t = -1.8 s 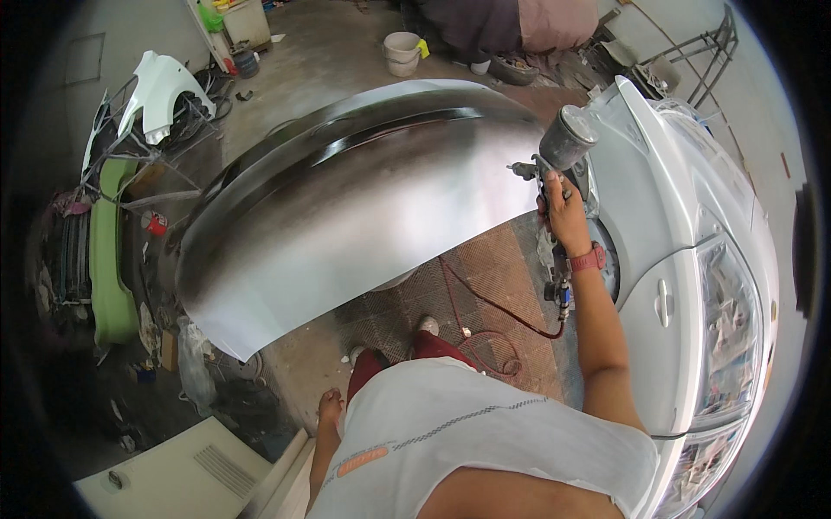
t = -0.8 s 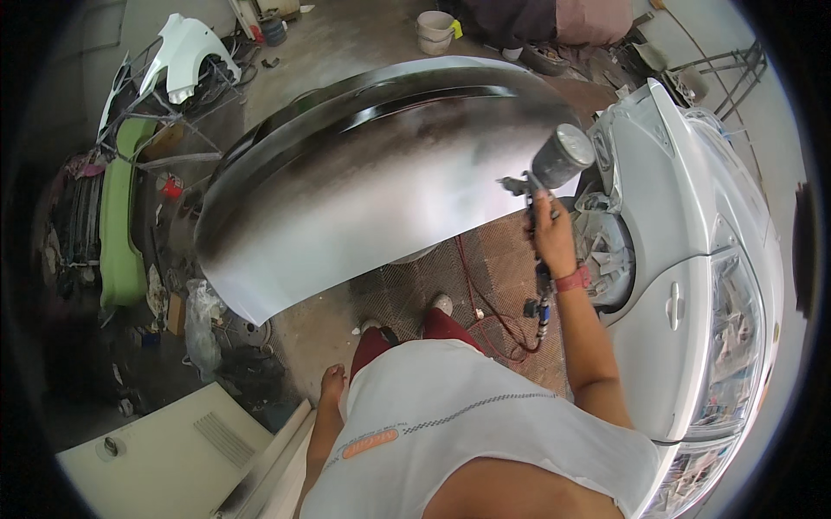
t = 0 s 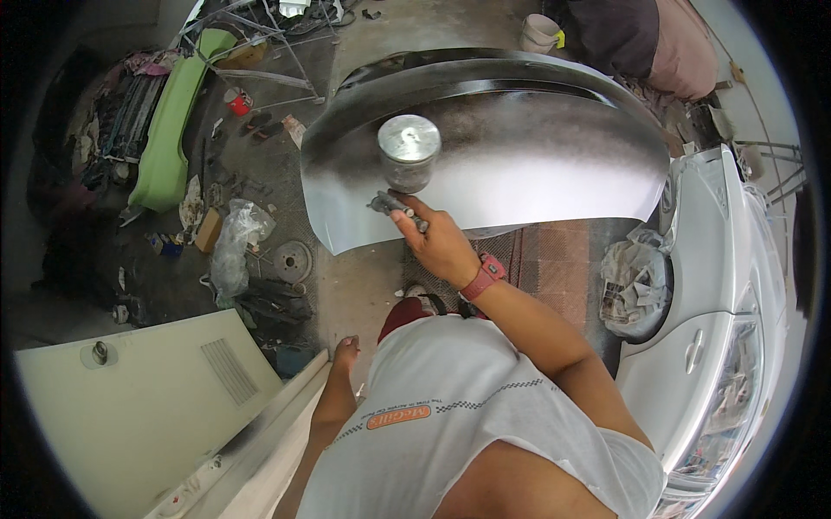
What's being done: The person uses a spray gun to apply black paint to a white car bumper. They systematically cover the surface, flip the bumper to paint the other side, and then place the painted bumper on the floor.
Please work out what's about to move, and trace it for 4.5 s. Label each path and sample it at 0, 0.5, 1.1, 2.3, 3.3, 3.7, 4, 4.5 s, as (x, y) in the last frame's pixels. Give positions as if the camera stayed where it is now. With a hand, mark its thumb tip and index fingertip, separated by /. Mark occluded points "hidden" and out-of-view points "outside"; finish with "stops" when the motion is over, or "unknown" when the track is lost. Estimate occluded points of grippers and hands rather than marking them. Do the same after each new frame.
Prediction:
metal paint spray gun with cup and red air hose: (405, 182) (559, 188) (673, 208) (577, 219) (624, 226) (673, 230) (671, 233) (549, 214)
left hand: (357, 336)/(358, 340) (364, 324)/(364, 326) (397, 318)/(397, 319) (377, 337)/(375, 338) (379, 332)/(377, 333) (402, 325)/(399, 326) (393, 328)/(392, 327) (382, 333)/(379, 334)
right hand: (397, 216)/(401, 204) (546, 213)/(545, 201) (665, 218)/(652, 221) (565, 242)/(560, 226) (610, 244)/(605, 238) (664, 236)/(653, 238) (659, 237)/(651, 244) (539, 244)/(532, 230)

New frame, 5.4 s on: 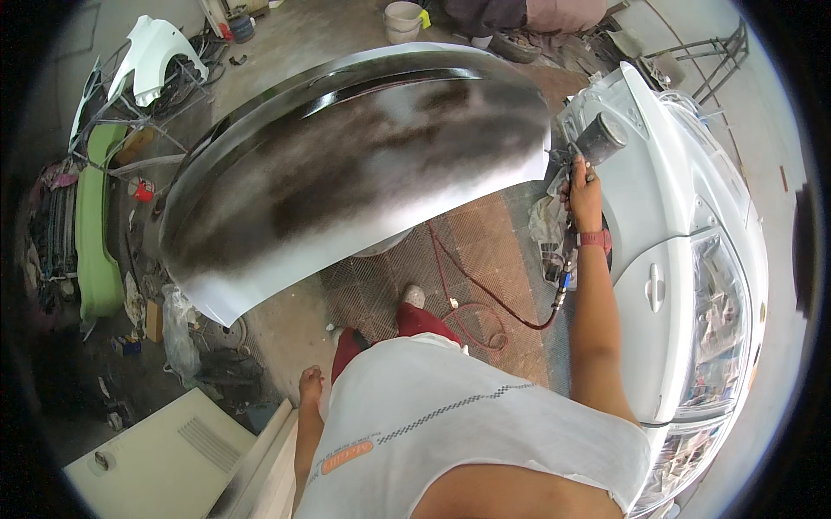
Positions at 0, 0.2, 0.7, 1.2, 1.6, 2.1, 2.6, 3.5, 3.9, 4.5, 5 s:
metal paint spray gun with cup and red air hose: (587, 149) (601, 140) (459, 141) (249, 223) (306, 162) (530, 118) (591, 104) (225, 176) (148, 199) (364, 37) (563, 42)
left hand: (318, 368)/(318, 368) (315, 368)/(315, 368) (322, 379)/(326, 379) (309, 385)/(315, 387) (315, 387)/(321, 389) (317, 377)/(320, 377) (323, 371)/(324, 370) (317, 385)/(324, 388) (315, 387)/(322, 391) (323, 385)/(329, 390) (317, 368)/(321, 367)
right hand: (577, 156)/(567, 170) (586, 138)/(578, 153) (449, 163)/(446, 183) (243, 260)/(258, 242) (292, 193)/(308, 194) (516, 133)/(511, 146) (575, 103)/(567, 118) (217, 215)/(241, 207) (139, 215)/(167, 222) (344, 36)/(376, 72) (547, 34)/(546, 59)

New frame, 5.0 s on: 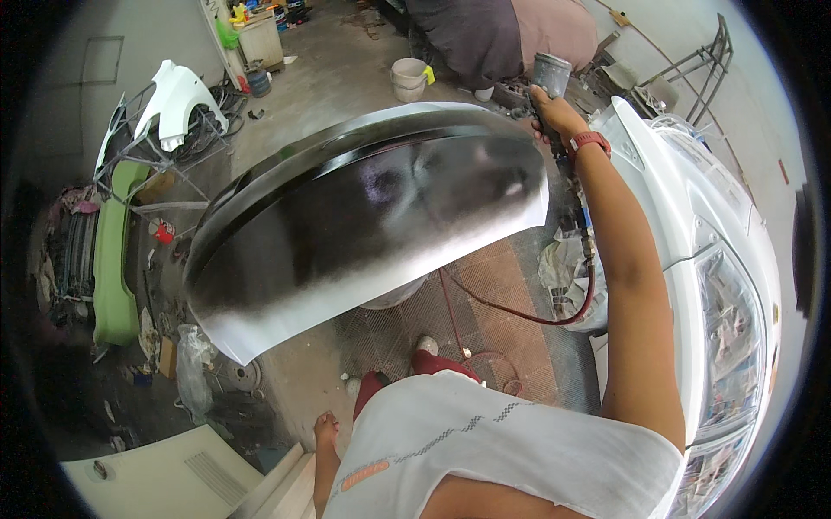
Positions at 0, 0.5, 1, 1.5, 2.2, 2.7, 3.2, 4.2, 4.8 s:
metal paint spray gun with cup and red air hose: (545, 91) (560, 93) (365, 87) (180, 195) (300, 100) (438, 68) (534, 82) (276, 123) (215, 172)
left hand: (329, 412)/(334, 411) (356, 425)/(363, 429) (347, 405)/(350, 405) (308, 419)/(314, 423) (306, 410)/(312, 412) (320, 399)/(325, 403) (338, 385)/(339, 386) (313, 387)/(317, 389) (315, 401)/(320, 405)
right hand: (530, 86)/(531, 110) (540, 91)/(545, 116) (349, 92)/(370, 118) (169, 208)/(198, 217) (281, 108)/(307, 127) (421, 69)/(436, 92) (520, 79)/(522, 102) (262, 134)/(294, 155) (203, 188)/(238, 201)

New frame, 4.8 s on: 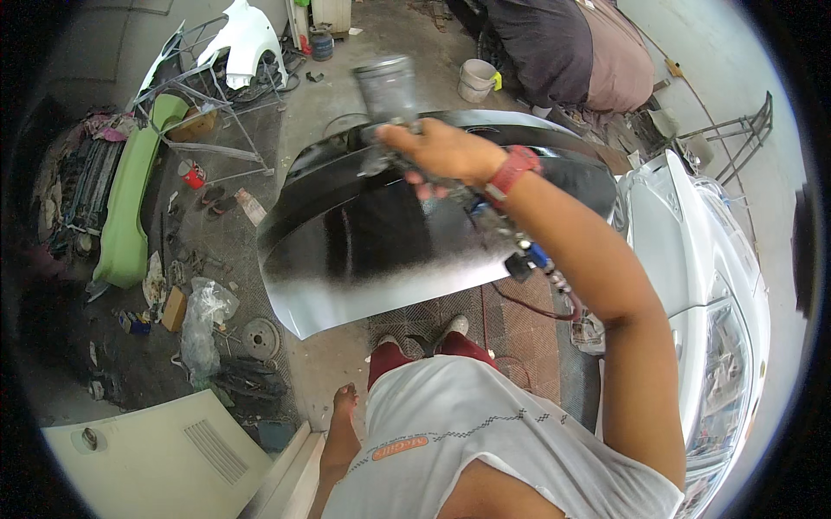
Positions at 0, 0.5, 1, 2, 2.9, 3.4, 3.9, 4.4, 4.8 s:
metal paint spray gun with cup and red air hose: (390, 119) (602, 123) (652, 156) (654, 220) (645, 238) (511, 265) (601, 265) (521, 245) (589, 210)
left hand: (352, 382)/(355, 388) (335, 367)/(339, 372) (387, 360)/(387, 363) (418, 362)/(414, 365) (409, 384)/(406, 386) (364, 375)/(362, 375) (342, 405)/(342, 407) (344, 367)/(342, 369) (345, 408)/(347, 413)
right hand: (380, 132)/(397, 159) (597, 124)/(595, 150) (646, 151)/(639, 169) (648, 226)/(637, 229) (639, 246)/(627, 253) (511, 294)/(502, 281) (585, 276)/(572, 290) (517, 276)/(506, 279) (577, 221)/(559, 236)

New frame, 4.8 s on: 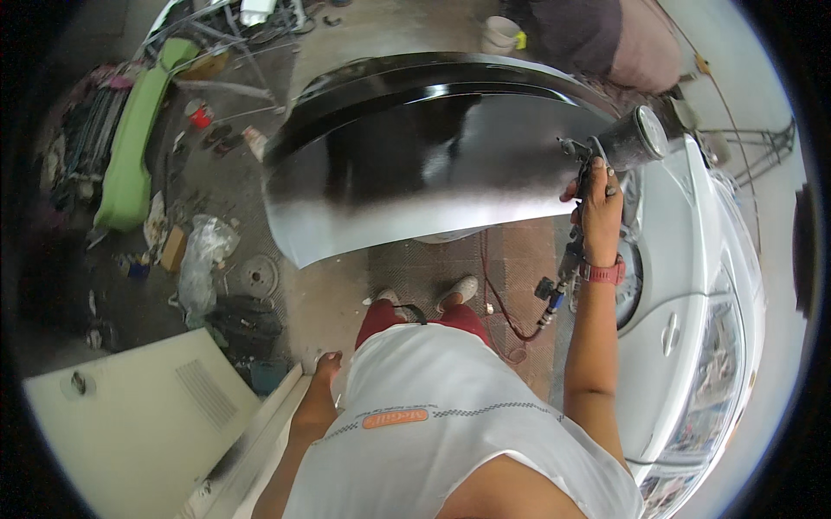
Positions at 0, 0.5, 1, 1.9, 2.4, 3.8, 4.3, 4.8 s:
metal paint spray gun with cup and red air hose: (610, 152) (384, 182) (520, 215) (535, 317) (607, 297) (669, 123) (639, 93) (638, 64)
left hand: (339, 349)/(341, 354) (342, 313)/(340, 315) (340, 356)/(342, 360) (352, 336)/(348, 337) (461, 276)/(444, 282) (575, 289)/(571, 291) (588, 270)/(583, 271) (588, 243)/(581, 241)
right hand: (598, 159)/(578, 175) (377, 223)/(384, 205) (491, 246)/(496, 232) (518, 331)/(524, 322) (596, 307)/(599, 298) (675, 138)/(660, 128) (652, 106)/(635, 105) (650, 70)/(631, 73)

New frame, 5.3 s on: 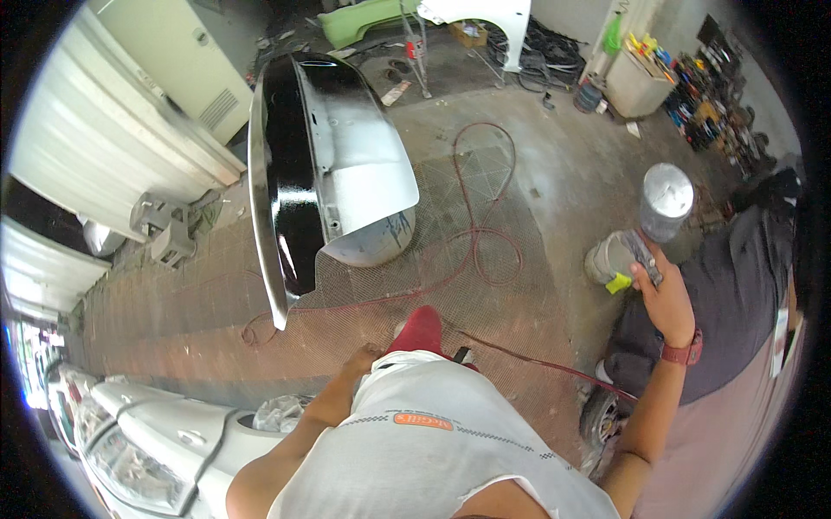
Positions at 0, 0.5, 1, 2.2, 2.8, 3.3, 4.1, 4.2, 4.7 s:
metal paint spray gun with cup and red air hose: (653, 230) (587, 122) outside (284, 30) (385, 39) (363, 34) (341, 37) (340, 39) (325, 21)
left hand: (383, 360)/(385, 354) (396, 355)/(398, 350) (412, 317)/(411, 322) (496, 267)/(502, 276) (466, 298)/(471, 302) (487, 225)/(491, 237) (487, 206)/(501, 213) stops
right hand: (634, 264)/(640, 236) (584, 144)/(576, 137) outside/(391, 10) (290, 28)/(289, 44) (391, 42)/(397, 54) (369, 37)/(368, 46) (352, 36)/(347, 47) (349, 35)/(346, 50) (325, 21)/(327, 33)

